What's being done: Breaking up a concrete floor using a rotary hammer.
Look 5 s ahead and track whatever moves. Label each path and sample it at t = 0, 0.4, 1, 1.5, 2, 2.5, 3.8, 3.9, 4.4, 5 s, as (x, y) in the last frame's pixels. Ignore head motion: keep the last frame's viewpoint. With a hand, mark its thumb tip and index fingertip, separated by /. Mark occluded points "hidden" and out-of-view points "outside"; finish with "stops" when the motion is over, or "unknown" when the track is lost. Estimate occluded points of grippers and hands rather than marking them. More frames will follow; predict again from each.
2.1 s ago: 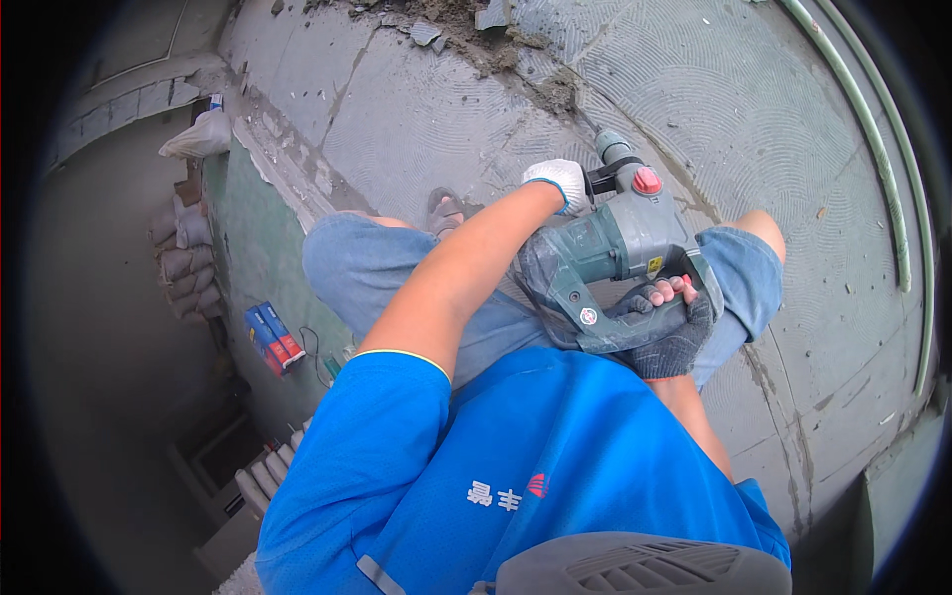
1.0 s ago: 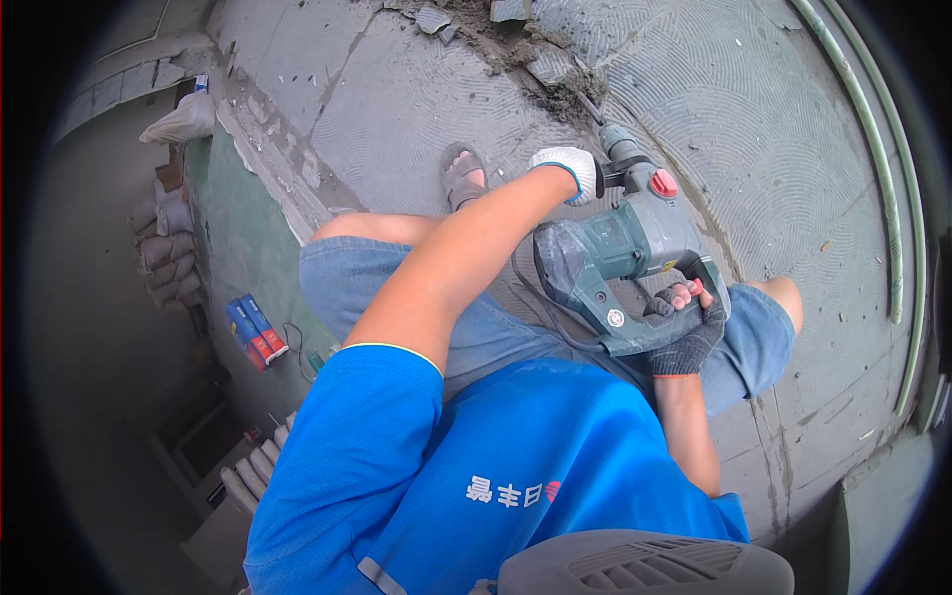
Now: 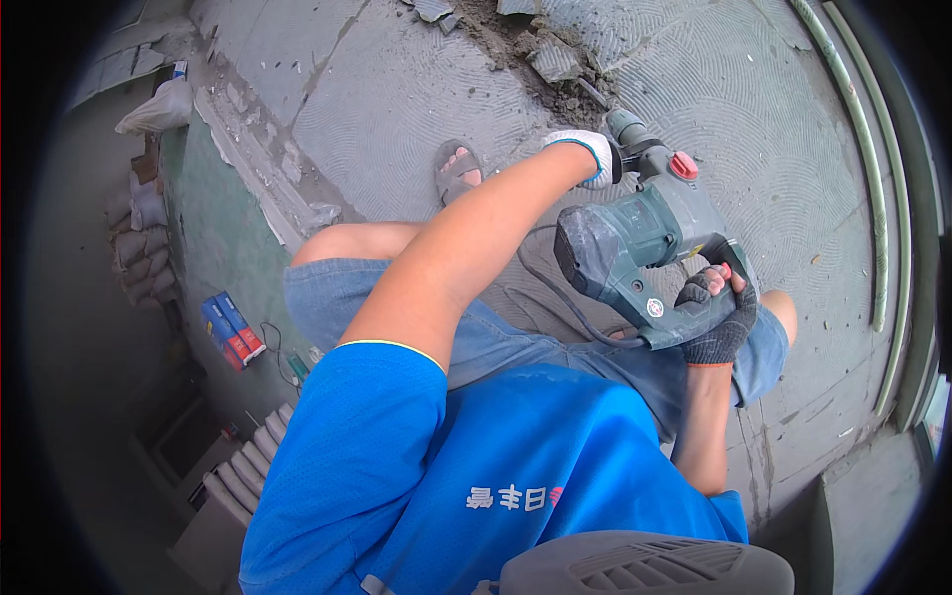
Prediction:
grey-green rotary hammer: (662, 226) (664, 226) (613, 175) (721, 296) (680, 216) (613, 143) (622, 165) (600, 141) (682, 249) (756, 366)
left hand: (603, 177)/(587, 173) (606, 173)/(590, 171) (556, 128)/(547, 122) (669, 246)/(655, 232) (621, 178)/(610, 172) (557, 111)/(550, 110) (564, 141)/(554, 143) (547, 116)/(536, 119) (613, 202)/(598, 195) (704, 328)/(686, 314)
right hand: (735, 276)/(726, 271) (735, 278)/(725, 273) (689, 217)/(682, 215) (807, 354)/(798, 342) (771, 257)/(764, 254) (698, 155)/(693, 159) (705, 201)/(698, 205) (681, 172)/(676, 177) (780, 317)/(748, 281) (837, 439)/(819, 391)

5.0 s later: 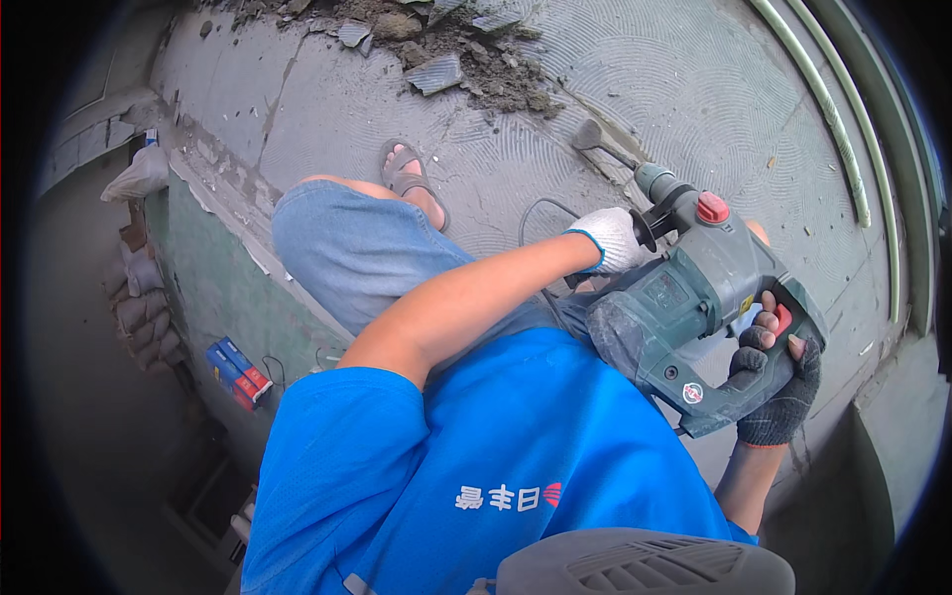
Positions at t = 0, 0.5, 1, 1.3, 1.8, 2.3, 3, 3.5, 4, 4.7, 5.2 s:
grey-green rotary hammer: (699, 283) (646, 248) (620, 227) (591, 207) (689, 253) (706, 205) (695, 203) (676, 212) (702, 241) (704, 228) (704, 225)
left hand: (644, 257)/(627, 248) (605, 222)/(594, 218) (590, 217)/(574, 225) (579, 192)/(561, 201) (648, 260)/(643, 256) (658, 190)/(678, 200) (641, 178)/(647, 190) (628, 184)/(633, 198) (663, 202)/(648, 208) (677, 201)/(658, 204) (661, 207)/(654, 215)
right hand: (801, 345)/(770, 296) (738, 276)/(723, 248) (675, 158)/(671, 163) (626, 179)/(637, 183) (752, 356)/(748, 314) (774, 234)/(776, 220) (757, 208)/(754, 210) (740, 245)/(736, 232) (758, 285)/(759, 263) (761, 271)/(761, 256) (761, 243)/(757, 232)

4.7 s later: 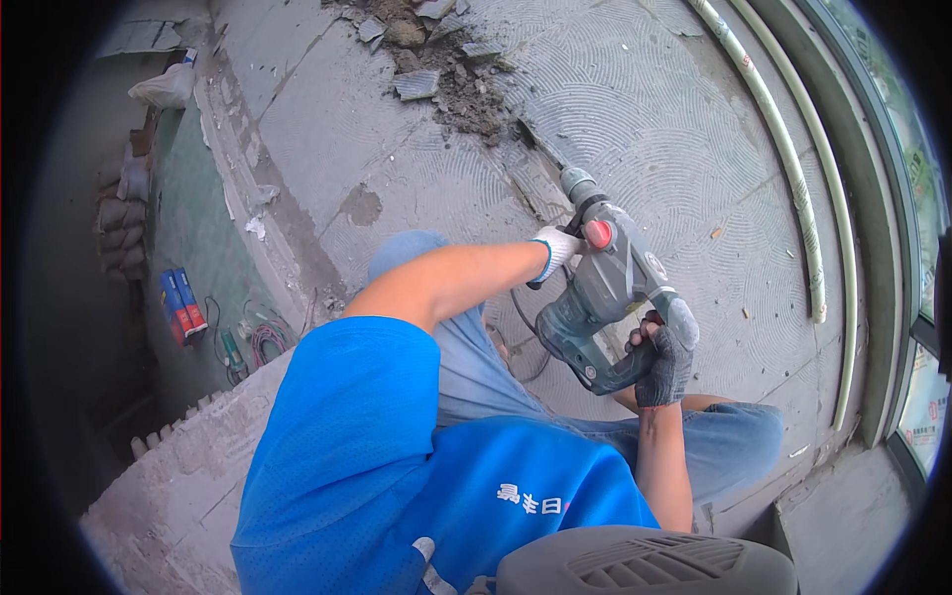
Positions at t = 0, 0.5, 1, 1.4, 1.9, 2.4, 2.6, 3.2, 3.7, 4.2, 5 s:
grey-green rotary hammer: (610, 280) (610, 275) (607, 265) (606, 269) (612, 263) (610, 266) (604, 264) (596, 261) (585, 253) (588, 251) (555, 199)
left hand: (594, 250)/(579, 252) (578, 254)/(569, 260) (573, 235)/(563, 242) (574, 238)/(565, 245) (584, 231)/(572, 236) (590, 236)/(575, 233) (579, 230)/(569, 228) (579, 225)/(572, 229) (572, 220)/(566, 220) (562, 211)/(560, 216) (545, 157)/(548, 167)
right hand: (653, 329)/(659, 315) (659, 300)/(659, 289) (653, 302)/(653, 290) (649, 300)/(648, 290) (655, 300)/(654, 290) (661, 309)/(659, 298) (654, 304)/(651, 293) (637, 303)/(636, 289) (630, 301)/(629, 285) (621, 291)/(619, 278) (573, 237)/(570, 230)

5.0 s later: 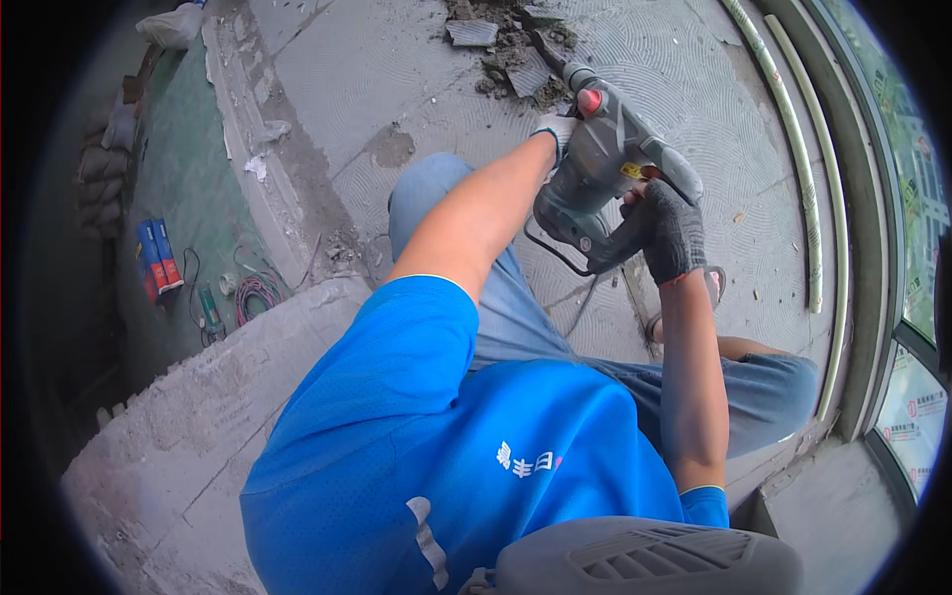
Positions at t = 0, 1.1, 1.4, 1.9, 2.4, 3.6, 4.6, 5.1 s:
grey-green rotary hammer: (602, 153) (673, 203) (672, 210) (676, 231) (672, 253) (647, 281) (632, 252) (606, 160)
left hand: (583, 117)/(582, 128) (685, 212)/(699, 208) (682, 208)/(686, 212) (692, 221)/(700, 221) (682, 248)/(689, 246) (665, 258)/(676, 249) (643, 208)/(644, 207) (639, 178)/(636, 166)
right hand: (641, 182)/(635, 176) (722, 262)/(725, 211) (712, 263)/(713, 217) (710, 291)/(715, 239) (705, 331)/(713, 280) (664, 370)/(684, 332) (648, 330)/(655, 302) (632, 214)/(638, 170)

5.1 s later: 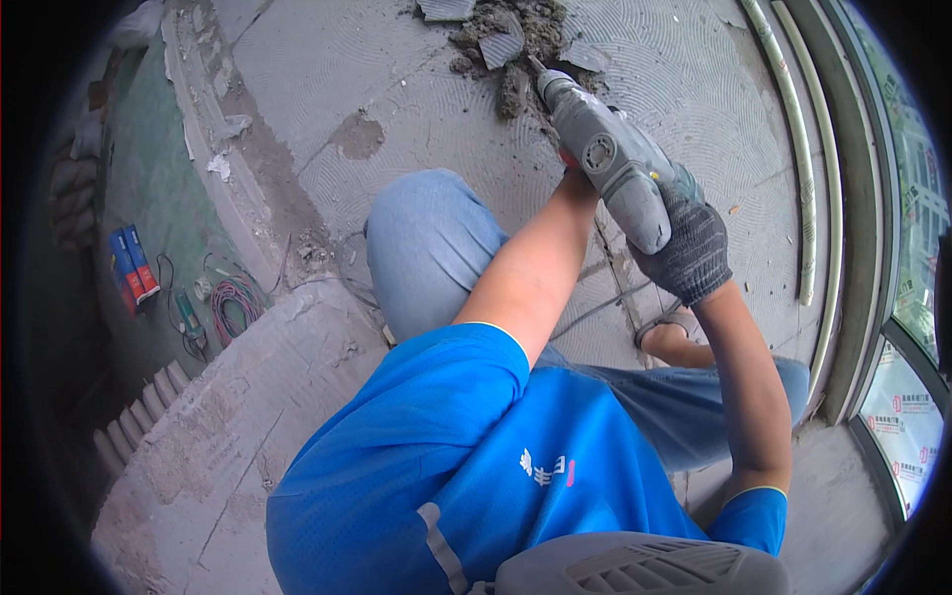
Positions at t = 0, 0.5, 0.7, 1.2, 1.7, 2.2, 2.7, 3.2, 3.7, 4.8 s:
grey-green rotary hammer: (610, 153) (695, 253) (702, 253) (671, 203) (609, 154) (533, 35) (661, 210) (639, 175) (572, 73) (554, 100)
left hand: (641, 170)/(639, 156) (699, 207)/(707, 217) (704, 236)/(696, 230) (660, 160)/(678, 176) (593, 118)/(614, 114) (566, 60)/(577, 51) (652, 198)/(661, 192) (637, 153)/(639, 149) (571, 79)/(583, 78) (501, 79)/(500, 62)
right hand: (638, 227)/(649, 179) (734, 354)/(737, 314) (753, 359)/(756, 314) (706, 289)/(708, 252) (662, 239)/(663, 202) (561, 81)/(568, 57) (689, 305)/(694, 265) (661, 252)/(658, 216) (617, 135)/(616, 109) (637, 137)/(626, 133)

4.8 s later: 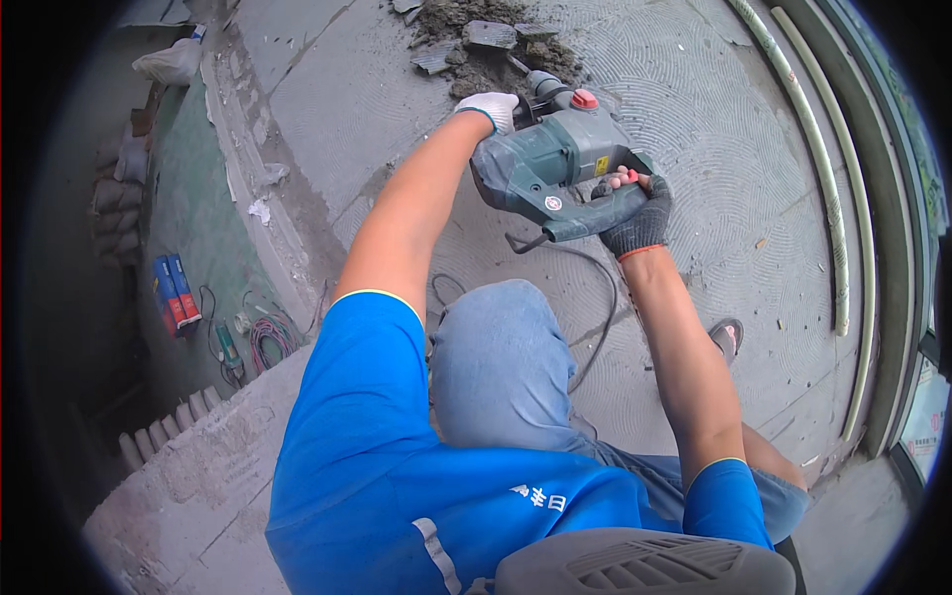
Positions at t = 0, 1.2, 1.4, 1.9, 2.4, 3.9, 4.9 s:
grey-green rotary hammer: (568, 152) (732, 392) (732, 381) (739, 341) (705, 334) (719, 352) (718, 338)
left hand: (518, 133)/(516, 116) (708, 364)/(699, 364) (720, 344)/(720, 356) (710, 300)/(720, 308) (686, 303)/(695, 300) (689, 304)/(675, 310) (689, 278)/(693, 283)
right hand: (650, 182)/(639, 179) (787, 480)/(785, 427) (781, 473)/(782, 421) (774, 395)/(769, 397) (740, 387)/(737, 382) (757, 398)/(758, 382) (746, 419)/(748, 389)

